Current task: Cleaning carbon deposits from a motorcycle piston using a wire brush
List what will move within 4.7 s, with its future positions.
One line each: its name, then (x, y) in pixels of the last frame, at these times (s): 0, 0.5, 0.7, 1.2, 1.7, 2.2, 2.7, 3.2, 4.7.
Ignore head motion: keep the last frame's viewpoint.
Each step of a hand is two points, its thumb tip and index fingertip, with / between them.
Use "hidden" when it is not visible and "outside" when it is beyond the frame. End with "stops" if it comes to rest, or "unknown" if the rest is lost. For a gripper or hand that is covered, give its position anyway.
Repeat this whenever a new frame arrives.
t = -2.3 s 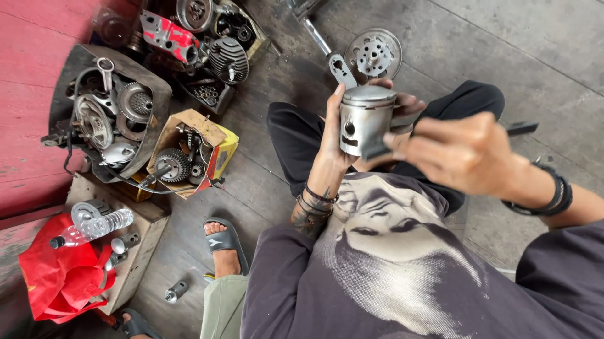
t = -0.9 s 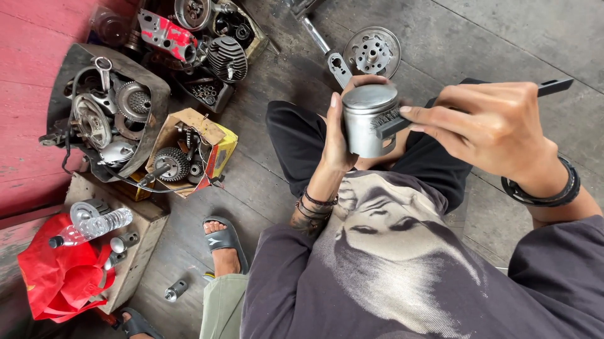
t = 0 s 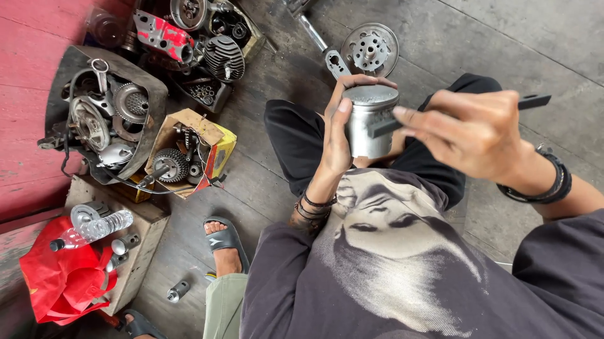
black-handled wire brush: (458, 114) (466, 115) (473, 117) (472, 118) (465, 127) (504, 97) (459, 100) (482, 139) (441, 176)
left hand: (347, 102)/(375, 82) (346, 105)/(365, 81) (362, 113)/(366, 86) (342, 104)/(363, 67) (350, 107)/(370, 73) (335, 105)/(372, 75) (342, 101)/(379, 70) (348, 94)/(376, 67) (352, 104)/(377, 80)
right hand: (412, 116)/(402, 113) (418, 114)/(407, 109) (423, 116)/(412, 111) (417, 118)/(408, 114) (411, 129)/(401, 124) (447, 91)/(447, 85) (463, 113)/(477, 103) (488, 160)/(467, 117) (430, 156)/(416, 155)

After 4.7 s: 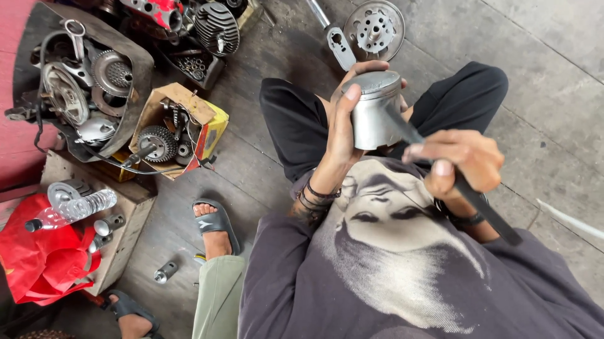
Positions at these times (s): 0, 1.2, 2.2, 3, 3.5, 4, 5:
silver motorcycle piston: (377, 110) (391, 119) (392, 126) (394, 127) (384, 131) (378, 132) (375, 127)
black-handled wire brush: (447, 171) (496, 129) (498, 132) (490, 147) (519, 107) (514, 114) (443, 132)
left hand: (357, 89)/(384, 64) (374, 98)/(399, 68) (377, 105)/(397, 70) (366, 104)/(397, 82) (355, 99)/(390, 80) (353, 95)/(404, 83) (350, 87)/(389, 84)
right hand: (437, 150)/(422, 148) (514, 123)/(509, 116) (512, 123)/(508, 118) (501, 139)/(491, 133) (553, 107)/(553, 96) (562, 127)/(557, 119) (432, 133)/(438, 126)

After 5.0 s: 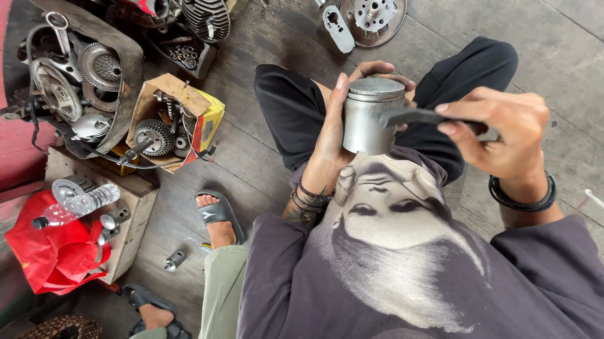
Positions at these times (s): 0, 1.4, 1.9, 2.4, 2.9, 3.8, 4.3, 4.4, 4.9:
black-handled wire brush: (448, 119) (440, 127) (439, 133) (438, 137) (457, 143) (469, 141) (478, 131) (474, 131) (452, 141)
left hand: (344, 73)/(387, 67) (358, 79)/(395, 84) (356, 76)/(397, 85) (350, 77)/(391, 87) (341, 80)/(380, 83) (343, 84)/(381, 86) (344, 87)/(386, 88) (345, 84)/(383, 86) (344, 85)/(382, 85)
right hand: (436, 119)/(443, 112) (431, 125)/(433, 121) (431, 128)/(431, 125) (424, 142)/(424, 134) (439, 141)/(441, 144) (450, 142)/(447, 139) (451, 133)/(465, 139) (447, 130)/(467, 138) (431, 142)/(433, 145)

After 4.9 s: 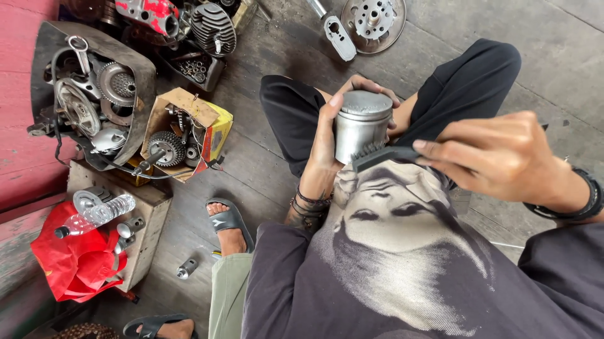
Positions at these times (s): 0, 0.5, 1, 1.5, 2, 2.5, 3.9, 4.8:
silver motorcycle piston: (362, 127) (358, 125) (367, 126) (370, 124) (372, 123) (369, 123) (357, 120) (350, 121)
black-handled wire brush: (448, 146) (448, 143) (450, 139) (456, 140) (451, 151) (453, 144) (448, 134) (444, 122)
left hand: (339, 94)/(376, 93) (332, 94)/(369, 90) (341, 95)/(377, 90) (346, 90)/(384, 88) (347, 91)/(386, 85) (344, 91)/(382, 87) (334, 103)/(368, 80) (328, 99)/(359, 84)
right hand: (427, 147)/(430, 150) (425, 146)/(430, 146) (428, 140)/(433, 142) (435, 143)/(438, 142) (430, 154)/(432, 152) (431, 151)/(433, 148) (429, 139)/(432, 138) (430, 119)/(435, 117)

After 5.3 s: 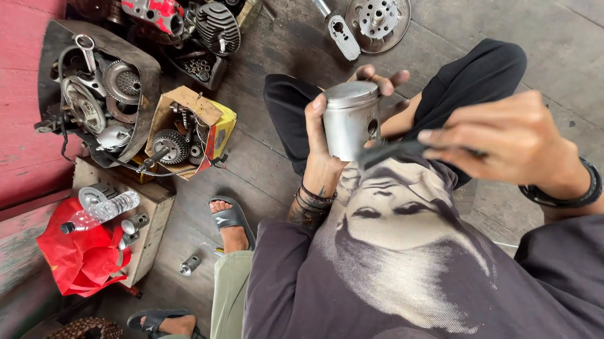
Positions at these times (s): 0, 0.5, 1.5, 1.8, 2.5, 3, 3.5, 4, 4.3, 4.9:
silver motorcycle piston: (353, 121) (368, 118) (367, 118) (369, 117) (375, 118) (375, 121) (387, 120) (362, 121) (350, 116) (356, 84)
black-handled wire brush: (448, 145) (467, 102) (464, 133) (465, 131) (468, 115) (487, 116) (474, 126) (509, 94) (561, 42) (525, 74)
left hand: (321, 95)/(369, 73) (338, 79)/(392, 57) (343, 90)/(384, 72) (348, 93)/(382, 73) (342, 88)/(385, 73) (339, 91)/(384, 77) (357, 89)/(397, 76) (320, 97)/(372, 71) (322, 110)/(380, 51) (331, 64)/(384, 57)
right hand: (432, 146)/(431, 141) (458, 109)/(470, 95) (427, 137)/(421, 141) (422, 138)/(434, 143) (428, 109)/(426, 116) (438, 113)/(439, 115) (431, 126)/(420, 125) (463, 88)/(473, 95) (599, 41)/(584, 36) (547, 69)/(543, 67)

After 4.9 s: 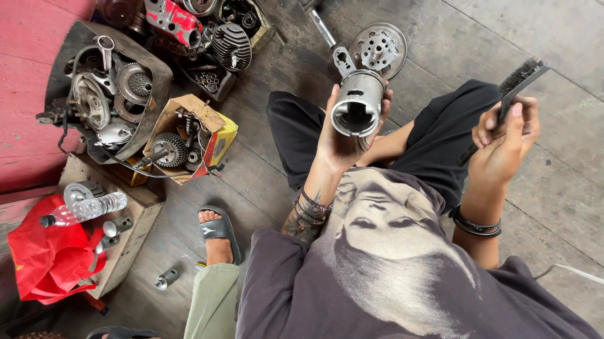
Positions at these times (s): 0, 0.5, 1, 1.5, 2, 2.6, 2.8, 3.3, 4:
silver motorcycle piston: (358, 104) (359, 100) (368, 122) (370, 120) (366, 128) (394, 153) (389, 154) (395, 170) (387, 160)
black-handled wire brush: (501, 108) (504, 109) (475, 113) (427, 146) (413, 152) (444, 168) (448, 177) (485, 178) (458, 190)
left hand: (337, 85)/(384, 83) (332, 89)/(369, 76) (386, 146)/(360, 73) (338, 111)/(372, 81) (342, 116)/(381, 95) (406, 152)/(408, 125) (399, 153)/(402, 127) (415, 171)/(407, 146) (404, 161)/(395, 134)
right hand: (519, 105)/(515, 104) (518, 107)/(516, 106) (480, 125)/(481, 116) (421, 151)/(420, 142) (406, 149)/(406, 150) (430, 162)/(439, 155) (417, 173)/(442, 192) (426, 172)/(448, 181) (419, 189)/(430, 189)

